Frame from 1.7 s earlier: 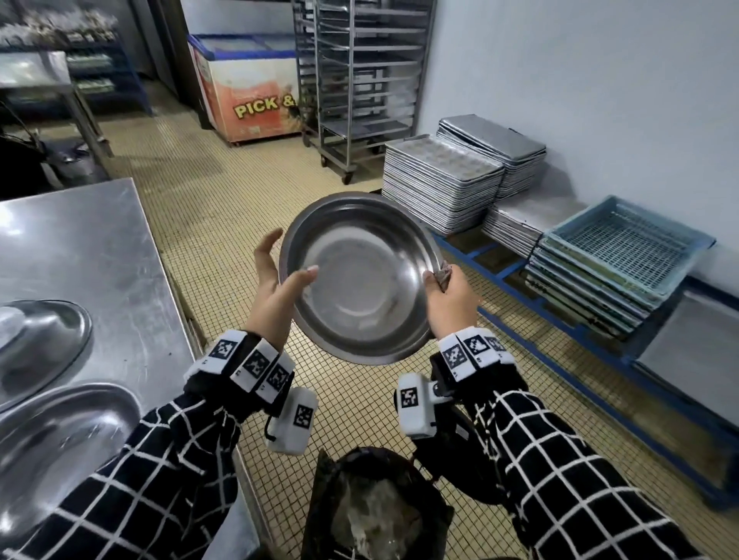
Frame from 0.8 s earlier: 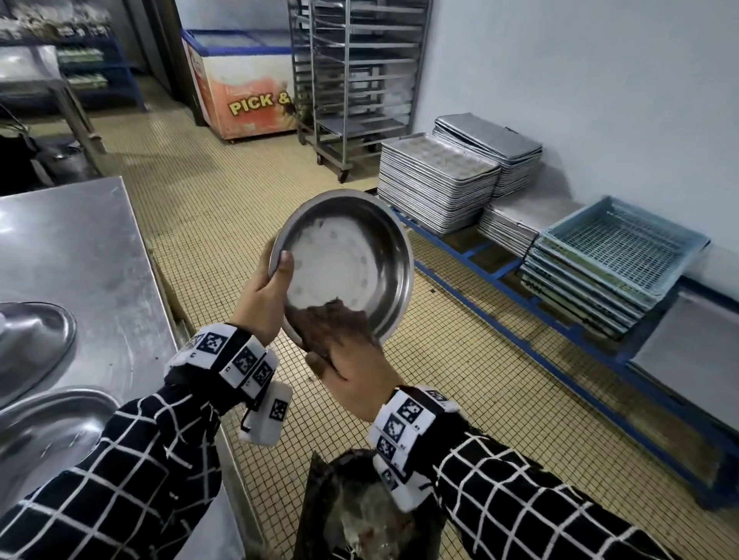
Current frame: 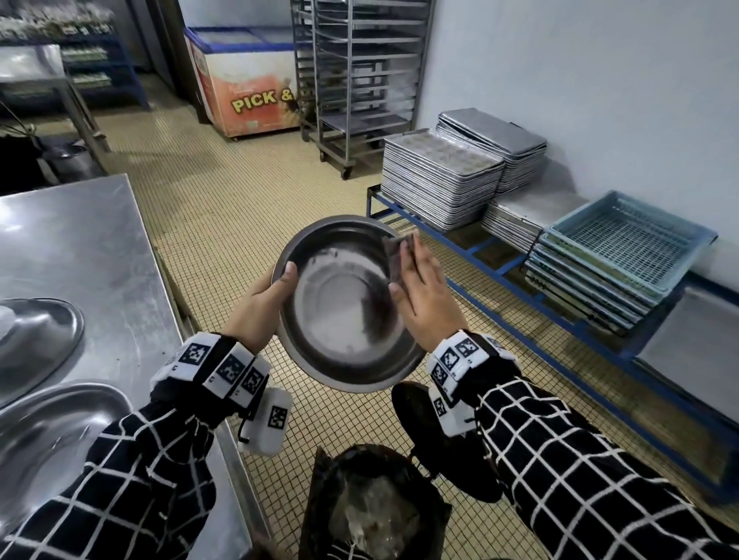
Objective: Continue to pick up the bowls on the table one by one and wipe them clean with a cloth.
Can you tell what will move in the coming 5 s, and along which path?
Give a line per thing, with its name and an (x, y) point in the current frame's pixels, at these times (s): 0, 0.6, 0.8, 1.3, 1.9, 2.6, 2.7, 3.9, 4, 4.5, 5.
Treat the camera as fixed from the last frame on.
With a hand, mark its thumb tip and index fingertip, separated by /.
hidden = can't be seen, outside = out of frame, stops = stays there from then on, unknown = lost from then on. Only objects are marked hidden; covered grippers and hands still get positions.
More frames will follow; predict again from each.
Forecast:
steel bowl with embossed base: (350, 304) (363, 244) (342, 247) (350, 272) (346, 255) (357, 279) (360, 276) (340, 259) (344, 263) (350, 264) (359, 260)
purple-brown cloth: (396, 256) (442, 271) (425, 278) (333, 319) (381, 299) (419, 256) (431, 263) (414, 273) (415, 281) (425, 276) (434, 242)
left hand: (293, 264)/(312, 273) (340, 289)/(317, 258) (303, 275)/(305, 267) (302, 261)/(297, 250) (290, 233)/(303, 226) (288, 253)/(310, 265) (292, 258)/(309, 267) (303, 278)/(310, 281) (307, 280)/(303, 275) (298, 272)/(318, 277) (297, 257)/(315, 262)
right hand: (390, 282)/(407, 239) (427, 267)/(427, 270) (418, 280)/(413, 279) (303, 347)/(298, 309) (352, 321)/(346, 298) (426, 259)/(435, 230) (433, 266)/(446, 237) (411, 284)/(438, 243) (413, 289)/(438, 248) (424, 286)/(450, 256) (433, 250)/(447, 219)

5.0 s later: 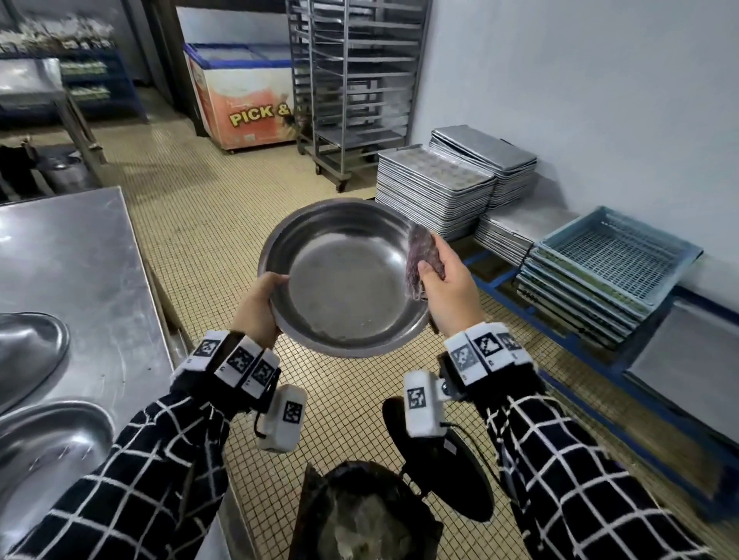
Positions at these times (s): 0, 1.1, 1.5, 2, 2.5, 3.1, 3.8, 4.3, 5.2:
steel bowl with embossed base: (346, 277) (363, 292) (333, 255) (346, 293) (368, 315) (351, 284) (360, 293) (369, 298) (353, 323)
purple-brown cloth: (420, 260) (436, 286) (417, 337) (360, 324) (434, 264) (411, 236) (412, 256) (427, 258) (388, 268)
left hand: (285, 274)/(303, 279) (314, 277)/(316, 275) (285, 242)/(285, 229) (311, 252)/(286, 256) (323, 263)/(332, 279) (295, 241)/(312, 250) (298, 248)/(320, 259) (309, 250)/(332, 266) (338, 258)/(347, 270)
right hand: (419, 268)/(433, 238) (434, 292)/(444, 262) (424, 312)/(414, 319) (372, 328)/(369, 314) (444, 265)/(438, 257) (373, 247)/(391, 211) (405, 279)/(424, 245) (427, 265)/(435, 247) (379, 294)/(385, 267)

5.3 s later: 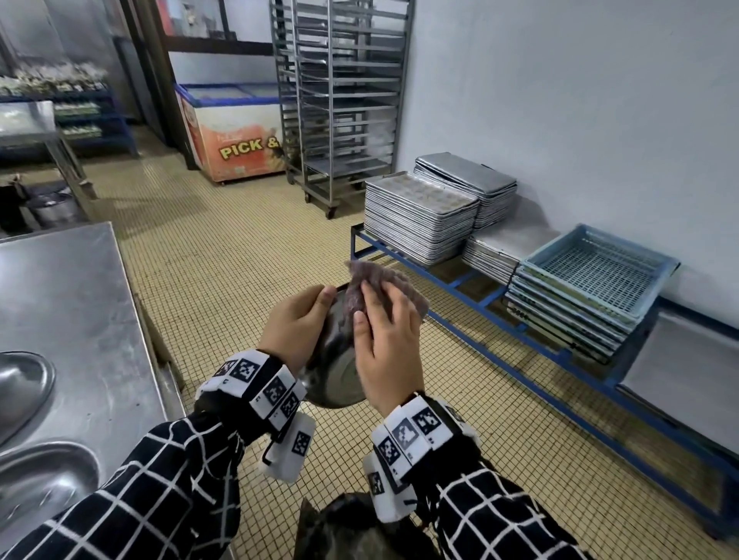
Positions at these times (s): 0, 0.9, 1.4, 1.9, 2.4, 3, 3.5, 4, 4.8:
steel bowl with embossed base: (339, 350) (370, 359) (354, 342) (355, 334) (370, 355) (350, 344) (346, 344) (376, 340) (350, 357)
purple-brown cloth: (383, 286) (398, 280) (394, 292) (403, 278) (411, 299) (389, 291) (395, 288) (441, 352) (387, 299)
left hand: (333, 283)/(343, 296) (344, 306)/(349, 325) (317, 284)/(328, 301) (325, 281)/(331, 299) (331, 308)/(339, 302) (329, 290)/(339, 307) (341, 299)/(347, 315) (320, 302)/(327, 306) (342, 303)/(351, 321)
right hand: (359, 313)/(366, 280) (416, 281)/(409, 277) (395, 303)/(398, 283) (404, 299)/(407, 274) (419, 292)/(405, 296) (382, 311)/(385, 285) (373, 308)/(392, 276) (452, 317)/(436, 318) (363, 324)/(367, 292)

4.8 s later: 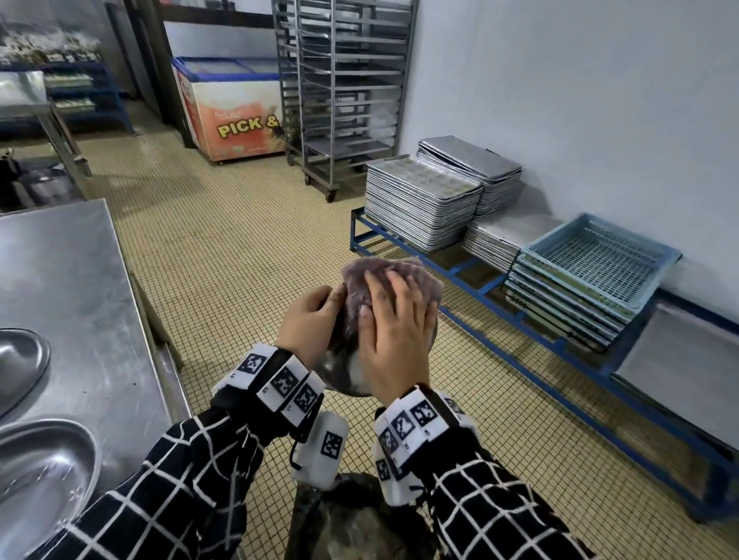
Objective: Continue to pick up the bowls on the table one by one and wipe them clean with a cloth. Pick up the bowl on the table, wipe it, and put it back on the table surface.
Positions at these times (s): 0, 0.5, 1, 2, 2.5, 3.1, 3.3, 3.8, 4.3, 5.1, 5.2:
steel bowl with embossed base: (349, 341) (343, 342) (366, 329) (360, 323) (380, 318) (357, 324) (327, 356) (120, 530) outside outside outside
purple-brown cloth: (388, 283) (389, 285) (441, 320) (424, 291) (436, 322) (415, 405) (389, 458) (240, 552) outside outside outside
left hand: (342, 286)/(350, 304) (349, 292)/(351, 303) (318, 288)/(315, 291) (314, 282)/(327, 297) (334, 283)/(341, 313) (282, 337)/(290, 306) (245, 373)/(254, 338) outside unknown
right hand: (363, 308)/(367, 275) (365, 311)/(379, 270) (448, 305)/(436, 301) (421, 307)/(430, 280) (471, 292)/(433, 290) (420, 335)/(412, 356) (397, 372)/(396, 381) (200, 558)/(239, 473) outside outside outside

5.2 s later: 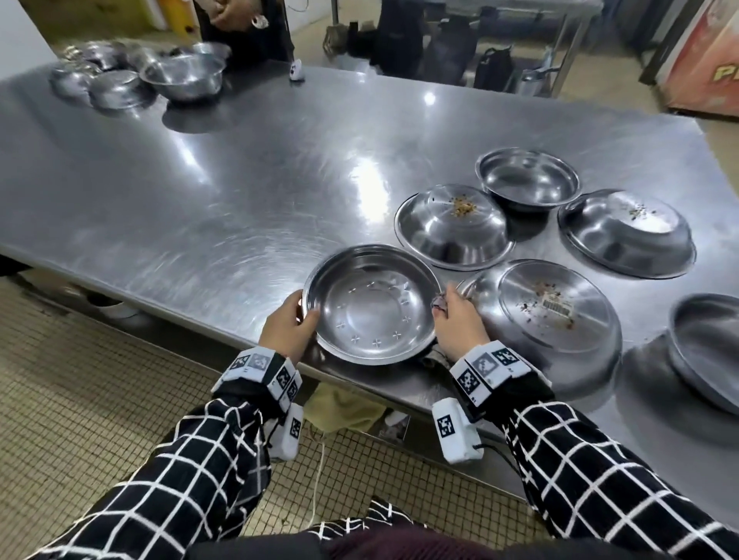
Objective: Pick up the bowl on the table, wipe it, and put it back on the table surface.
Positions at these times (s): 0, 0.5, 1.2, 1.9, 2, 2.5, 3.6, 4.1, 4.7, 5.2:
steel bowl with embossed base: (373, 305) (378, 288) (378, 288) (378, 288) (378, 288) (378, 288) hidden hidden hidden hidden
purple-brown cloth: (436, 349) (509, 265) (725, 223) (709, 241) (710, 240) outside outside outside outside outside
steel bowl with plain base: (627, 232) (627, 232) (604, 245) (589, 260) (593, 257) (616, 232) outside outside outside outside
left hand: (318, 308)/(313, 295) (413, 234)/(406, 202) (614, 216)/(587, 228) unknown
right hand: (438, 309)/(443, 290) (530, 229)/(553, 194) outside/(726, 195) (707, 220)/(694, 227) (711, 220)/(696, 225) outside outside outside outside outside

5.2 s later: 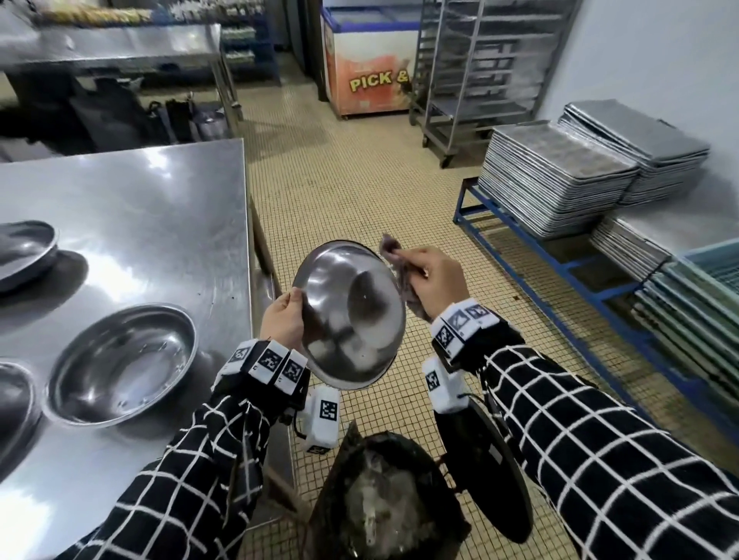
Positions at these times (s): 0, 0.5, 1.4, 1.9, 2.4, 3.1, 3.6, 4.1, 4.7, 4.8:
purple-brown cloth: (398, 268) (414, 359) (375, 301) (421, 266) (404, 248) (361, 286) (386, 286) (440, 303) (416, 302) (399, 303)
steel bowl with plain base: (349, 314) (336, 308) (344, 287) (355, 287) (358, 299) (342, 338) (348, 340) (363, 338) (370, 362) (369, 367)
left hand: (297, 287)/(313, 296) (286, 288)/(305, 295) (288, 274)/(301, 272) (289, 270)/(302, 267) (312, 274)/(326, 278) (321, 293)/(336, 308) (310, 292)/(327, 309) (302, 292)/(314, 317) (341, 314)/(345, 308) (351, 321)/(354, 321)
right hand: (408, 271)/(399, 252) (420, 335)/(415, 324) (366, 331)/(374, 289) (413, 288)/(422, 251) (380, 266)/(388, 229) (356, 307)/(365, 278) (392, 301)/(391, 286) (438, 303)/(435, 296) (416, 304)/(412, 294) (400, 308)/(396, 298)

